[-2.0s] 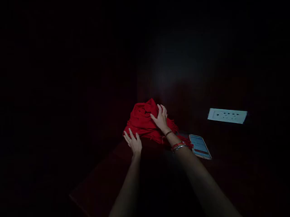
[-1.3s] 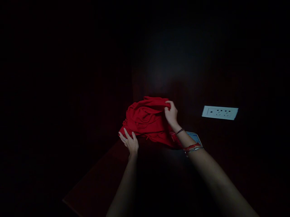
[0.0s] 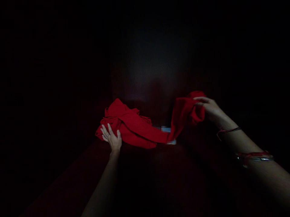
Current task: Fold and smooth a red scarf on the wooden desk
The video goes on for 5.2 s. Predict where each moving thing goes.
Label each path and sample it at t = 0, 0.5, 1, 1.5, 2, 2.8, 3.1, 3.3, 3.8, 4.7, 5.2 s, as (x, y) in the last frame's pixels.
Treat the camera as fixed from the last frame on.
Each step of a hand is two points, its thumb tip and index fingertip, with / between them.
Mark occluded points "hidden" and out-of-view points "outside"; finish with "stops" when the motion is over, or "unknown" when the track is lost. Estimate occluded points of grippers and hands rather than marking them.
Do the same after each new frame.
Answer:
red fringed scarf: (170, 130) (154, 140) (173, 159) (176, 166) (174, 160) (181, 151) (172, 153) (169, 153) (163, 177) (168, 163) (172, 158)
left hand: (118, 130)/(108, 124) (119, 129)/(110, 123) (131, 133)/(127, 123) (150, 157)/(152, 152) (159, 163)/(162, 152) (143, 153)/(148, 152) (161, 164)/(162, 151) (159, 164)/(165, 160) unknown
right hand: (196, 102)/(194, 98) (139, 145)/(137, 133) (173, 167)/(168, 163) (198, 157)/(194, 156) (227, 145)/(230, 137) (264, 144)/(261, 137) (195, 152)/(191, 143) (194, 152)/(189, 150) (203, 157)/(203, 161) (201, 155)/(199, 156) (223, 154)/(227, 153)

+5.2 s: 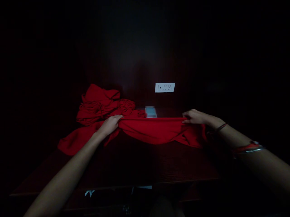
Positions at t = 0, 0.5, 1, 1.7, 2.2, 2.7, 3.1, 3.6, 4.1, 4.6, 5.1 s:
red fringed scarf: (145, 130) (134, 111) (142, 114) (161, 123) (140, 105) (135, 132) (128, 135) (121, 137) stops
left hand: (119, 121)/(125, 119) (75, 95)/(75, 92) unknown
right hand: (182, 121)/(185, 121) (197, 104)/(194, 103) (237, 70)/(231, 66) (241, 36)/(236, 50) (212, 90)/(213, 91) (192, 122)/(189, 124) (182, 123)/(180, 123) (192, 122)/(189, 122) (205, 120)/(204, 119) (197, 115)/(194, 113) (203, 108)/(201, 103)

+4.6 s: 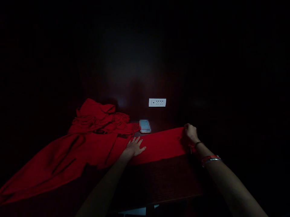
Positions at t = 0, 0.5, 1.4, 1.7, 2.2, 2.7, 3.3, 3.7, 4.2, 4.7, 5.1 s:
left hand: (147, 148)/(142, 140) (147, 143)/(145, 138) (140, 145)/(140, 138) (131, 145)/(132, 138) (138, 150)/(140, 143) (136, 148)/(138, 141) (135, 148)/(137, 141) unknown
right hand: (187, 128)/(184, 127) (191, 122)/(189, 118) (170, 139)/(170, 135) (183, 138)/(183, 136) (186, 133)/(187, 124) (178, 147)/(177, 130) (193, 132)/(194, 127) (183, 143)/(182, 133) (196, 133)/(197, 128) (179, 139)/(180, 140) (175, 140)/(174, 140)

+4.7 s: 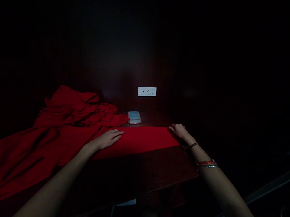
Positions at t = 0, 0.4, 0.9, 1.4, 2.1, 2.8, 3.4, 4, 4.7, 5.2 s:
left hand: (121, 137)/(124, 133) (127, 143)/(130, 135) unknown
right hand: (169, 127)/(170, 129) (165, 129)/(165, 129) (161, 128)/(160, 128) (163, 129)/(162, 126) (154, 135)/(152, 129) (160, 133)/(159, 126) (134, 141)/(134, 132) (142, 136)/(141, 128) (145, 142)/(141, 130) (138, 147)/(135, 146)

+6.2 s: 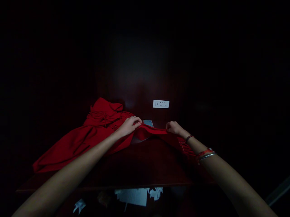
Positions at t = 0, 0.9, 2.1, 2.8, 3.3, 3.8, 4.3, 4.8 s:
red fringed scarf: (125, 137) (128, 132) (138, 131) (122, 147) (123, 149) (126, 145) (124, 143) (125, 142)
left hand: (141, 123)/(142, 124) (139, 122)/(142, 120) (116, 111)/(118, 112) (143, 135)/(143, 133) (147, 133)/(145, 135) (144, 144)/(145, 138) (140, 138)/(141, 136) (150, 136)/(148, 132)
right hand: (169, 130)/(166, 130) (182, 101)/(180, 104) (187, 104)/(185, 102) (155, 132)/(155, 133) (158, 130)/(156, 129) (181, 125)/(179, 122) (166, 137)/(162, 132) (158, 131)/(156, 133)

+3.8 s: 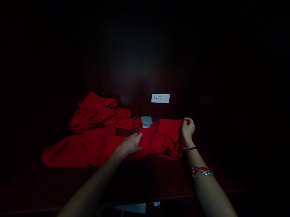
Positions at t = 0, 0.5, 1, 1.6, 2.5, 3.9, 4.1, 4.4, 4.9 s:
red fringed scarf: (120, 146) (116, 145) (118, 144) (121, 141) (133, 140) (144, 141) (147, 139) (148, 128) hidden
left hand: (141, 145)/(142, 137) (136, 138)/(138, 136) (148, 135)/(146, 130) (134, 132)/(136, 127) (143, 128)/(142, 121) (164, 133)/(165, 128) (150, 127)/(152, 126) (125, 110)/(125, 110) unknown
right hand: (184, 122)/(182, 118) (167, 136)/(162, 131) (157, 129)/(155, 131) (167, 121)/(171, 127) (167, 126)/(165, 126) unknown

